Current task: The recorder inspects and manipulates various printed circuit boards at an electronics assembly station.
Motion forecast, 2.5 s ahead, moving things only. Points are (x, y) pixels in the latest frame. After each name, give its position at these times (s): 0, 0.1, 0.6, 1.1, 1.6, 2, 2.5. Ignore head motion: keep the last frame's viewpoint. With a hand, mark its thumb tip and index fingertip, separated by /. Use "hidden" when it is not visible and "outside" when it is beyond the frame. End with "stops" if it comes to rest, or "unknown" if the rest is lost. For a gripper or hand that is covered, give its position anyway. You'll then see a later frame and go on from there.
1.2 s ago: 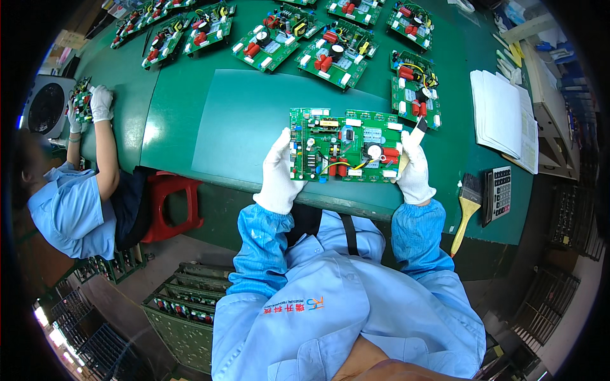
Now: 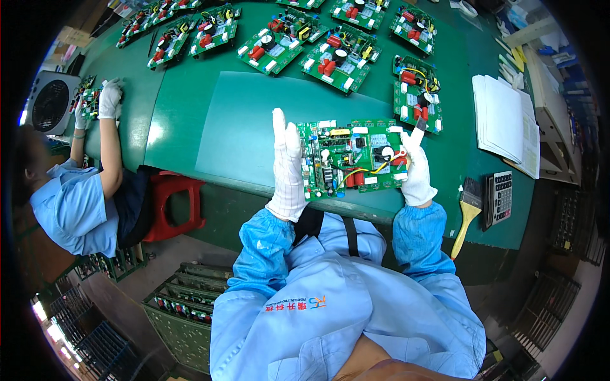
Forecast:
green printed circuit board: (353, 158) (351, 161) (359, 169) (346, 140) (343, 147) (361, 149) (349, 159)
small wooden-handled brush: (415, 141) (413, 140) (388, 145) (402, 161) (418, 172) (423, 148) (405, 136)
left hand: (300, 143)/(281, 114) (310, 155)/(314, 136) (329, 160)/(292, 119) (306, 149)/(291, 116) (296, 155)/(295, 130) (316, 157)/(325, 152) (277, 162)/(318, 177)
right hand: (407, 145)/(393, 134) (404, 143)/(390, 134) (392, 161)/(383, 152) (406, 143)/(387, 178) (425, 166)/(399, 198) (416, 142)/(395, 141) (401, 138)/(379, 160)

